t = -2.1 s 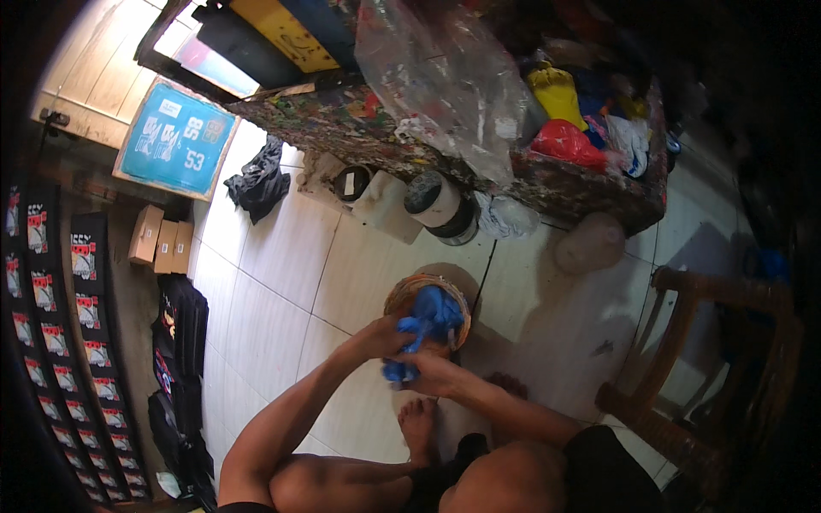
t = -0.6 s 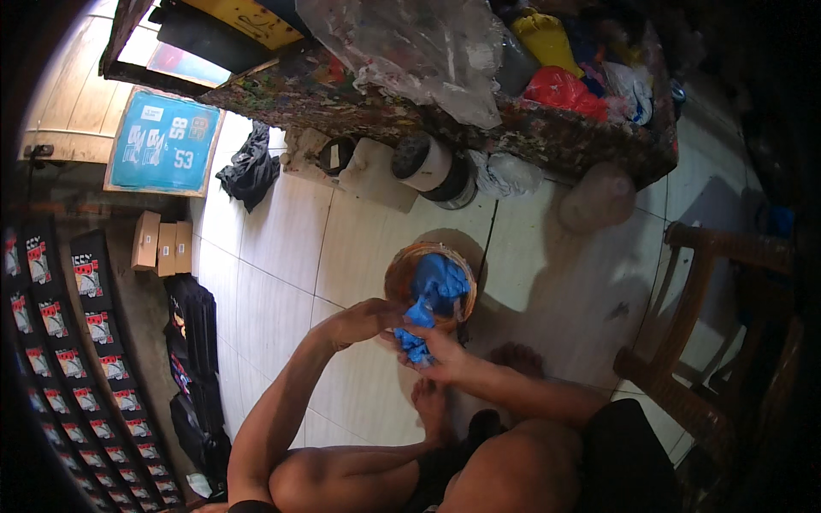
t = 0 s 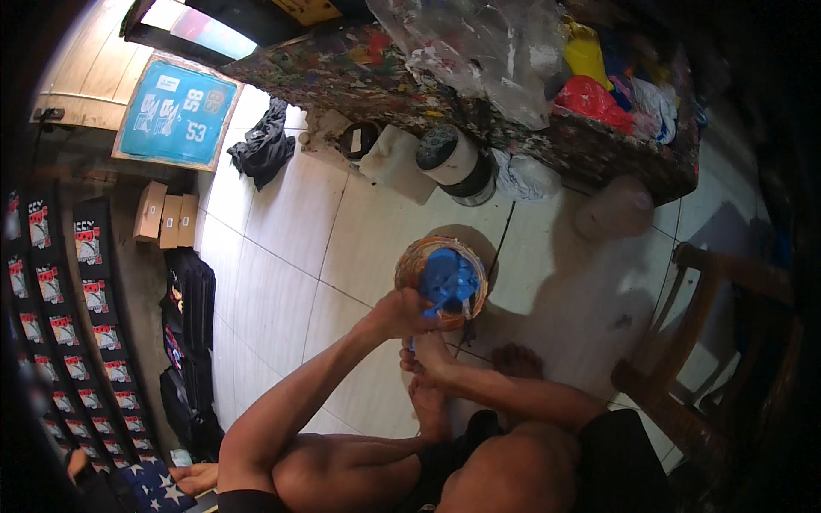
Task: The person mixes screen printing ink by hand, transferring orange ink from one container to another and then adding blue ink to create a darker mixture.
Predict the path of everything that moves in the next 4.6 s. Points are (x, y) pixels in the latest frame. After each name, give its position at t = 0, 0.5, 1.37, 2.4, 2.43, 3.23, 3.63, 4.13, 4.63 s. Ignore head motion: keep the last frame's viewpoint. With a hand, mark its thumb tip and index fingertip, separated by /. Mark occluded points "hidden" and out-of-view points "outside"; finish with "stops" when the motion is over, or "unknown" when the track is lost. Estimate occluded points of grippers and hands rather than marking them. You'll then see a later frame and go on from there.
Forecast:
blue ink-covered plastic bag: (421, 327) (427, 316) (430, 318) (546, 342) (567, 375) hidden hidden hidden hidden
metal stirring spoon: hidden hidden hidden hidden hidden hidden hidden (462, 314) (450, 289)
left hand: (439, 324)/(428, 312) (432, 309)/(420, 306) (428, 276)/(419, 280) (382, 299)/(385, 291) (375, 309)/(377, 298) unknown
right hand: (408, 325)/(409, 332) (413, 318)/(414, 328) (425, 303)/(420, 303) (518, 396)/(547, 348) (534, 423)/(571, 376) unknown

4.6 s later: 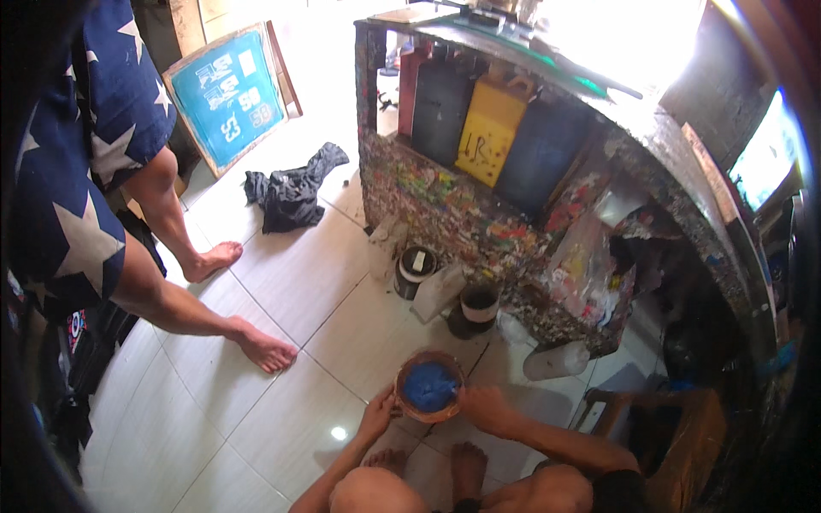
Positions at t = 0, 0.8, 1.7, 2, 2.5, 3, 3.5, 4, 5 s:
metal stirring spoon: (454, 390) (481, 399) stops
blue pigment bottle: (540, 159) (550, 163) (552, 162) (527, 330) (481, 379) (481, 378) (499, 380) stops
small white bottle cap: hidden hidden hidden hidden (446, 375) (440, 373) (420, 374) stops
left hand: (395, 394)/(397, 383) (553, 168)/(568, 141) (517, 171)/(565, 128) (494, 294)/(542, 255) (441, 382)/(453, 361) (439, 370)/(433, 363) (420, 376)/(416, 368) stops
right hand: (472, 401)/(473, 398) (540, 354)/(539, 357) (599, 342)/(606, 333) (606, 369)/(626, 341) (484, 405)/(498, 350) (502, 395)/(497, 357) (514, 395)/(497, 368) (516, 396)/(497, 370) (514, 394)/(489, 376)

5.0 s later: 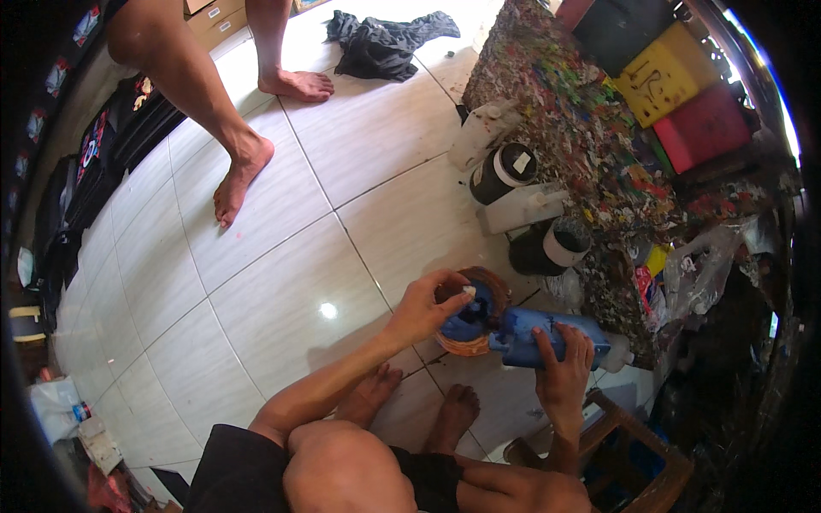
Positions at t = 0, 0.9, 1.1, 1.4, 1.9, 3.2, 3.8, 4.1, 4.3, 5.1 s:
metal stirring spoon: (515, 351) (515, 351) (515, 351) (515, 351) (515, 351) (515, 351) (515, 351) (486, 331) (500, 319) (472, 337)
blue pigment bottle: (548, 340) (555, 346) (557, 346) (549, 346) (531, 346) (706, 119) (708, 139) stops
small white bottle cap: (468, 292) (466, 290) (468, 292) (473, 300) (494, 324) (721, 59) hidden hidden hidden hidden
left hand: (469, 295)/(463, 285) (467, 294)/(464, 282) (467, 297)/(465, 282) (471, 307)/(472, 288) (489, 331)/(494, 313) (431, 260)/(428, 222) (409, 287)/(416, 271) (437, 338)/(438, 291) (460, 339)/(458, 291) (435, 325)/(440, 303)
right hand: (549, 361)/(539, 330) (557, 370)/(548, 338) (558, 375)/(555, 338) (552, 375)/(565, 335) (534, 376)/(557, 334) (705, 135)/(748, 136) (544, 327)/(551, 333) (496, 349)/(498, 352) (509, 340)/(510, 336) (483, 345)/(486, 342)

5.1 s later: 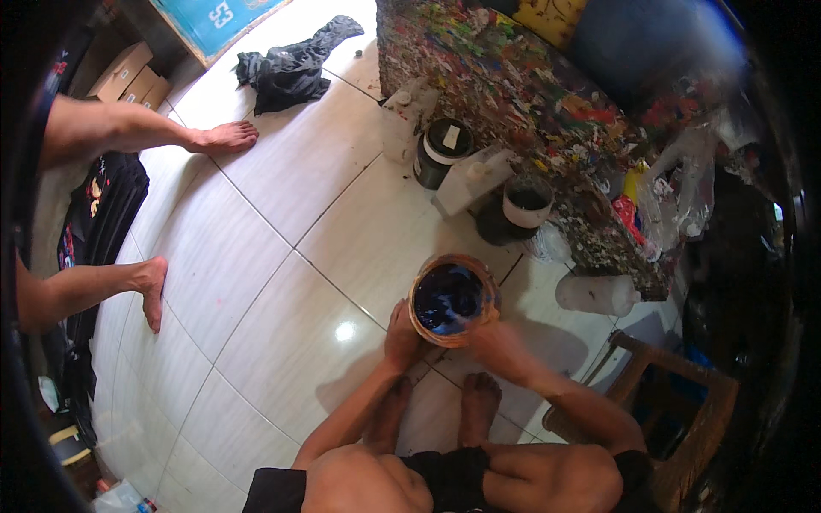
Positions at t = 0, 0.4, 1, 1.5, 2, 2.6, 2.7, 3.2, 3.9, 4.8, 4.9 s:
metal stirring spoon: (467, 326) (459, 270) (449, 310) (461, 310) (472, 255) (480, 292) (489, 285) (477, 311) (502, 326) (487, 288) (500, 301)
left hand: (430, 323)/(428, 301) (461, 325)/(438, 282) (455, 328)/(434, 293) (456, 329)/(434, 289) (460, 332)/(433, 268) (462, 334)/(442, 275) stops
right hand: (481, 331)/(484, 326) (484, 286)/(479, 275) (459, 324)/(455, 343) (477, 321)/(474, 314) (509, 266)/(494, 255) (491, 303)/(493, 306) (502, 303)/(506, 297) (490, 309)/(495, 314) (522, 336)/(522, 330) (497, 300)/(505, 306) (510, 314)/(519, 317)

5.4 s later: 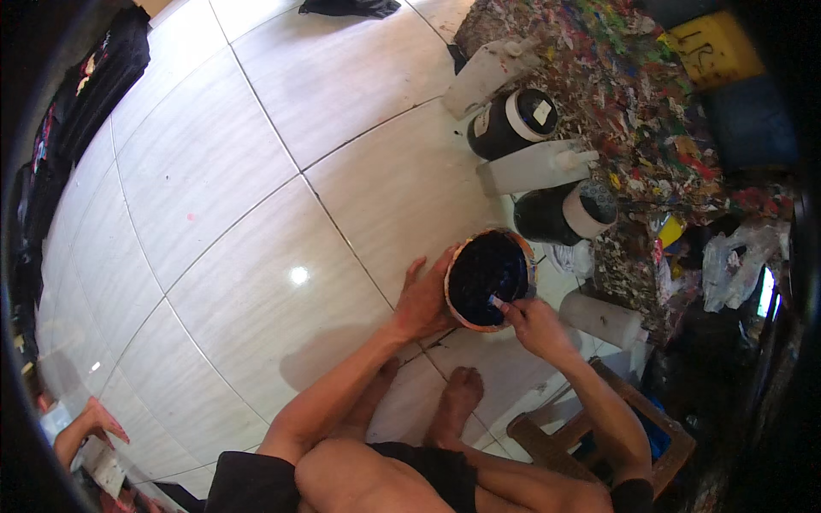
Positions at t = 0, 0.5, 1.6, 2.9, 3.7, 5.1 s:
metal stirring spoon: (498, 303) (518, 278) (524, 324) (520, 285) (542, 275) (506, 287)
right hand: (508, 305)/(510, 308) (519, 296)/(523, 301) (528, 335)/(532, 343) (523, 306)/(523, 307) (559, 300)/(556, 293) (524, 290)/(531, 300)

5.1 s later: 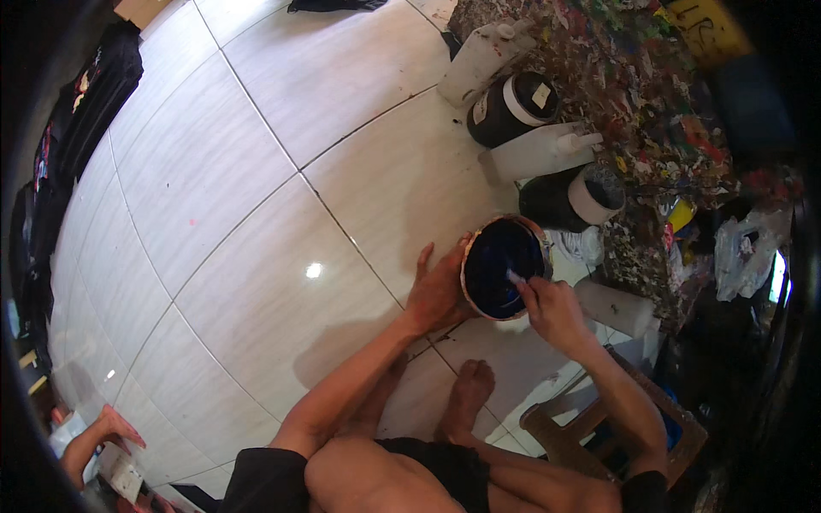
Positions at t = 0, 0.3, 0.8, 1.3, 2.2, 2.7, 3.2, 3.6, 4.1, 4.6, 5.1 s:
metal stirring spoon: (516, 278) (522, 272) (518, 311) (517, 286) (518, 290) (559, 270) (527, 302) (546, 277) (516, 316) (524, 282) (531, 283)
left hand: (488, 312)/(477, 243) (487, 311)/(481, 247) (493, 310)/(482, 244) (491, 309)/(477, 244) (493, 310)/(480, 244) (499, 318)/(480, 242) stops
right hand: (533, 281)/(541, 291) (534, 288)/(533, 280) (534, 325)/(531, 316) (533, 312)/(527, 305) (536, 292)/(538, 295) (569, 288)/(568, 274) (540, 296)/(541, 303) (550, 299)/(548, 290) (536, 333)/(531, 322) (545, 302)/(545, 300) (534, 305)/(534, 317)

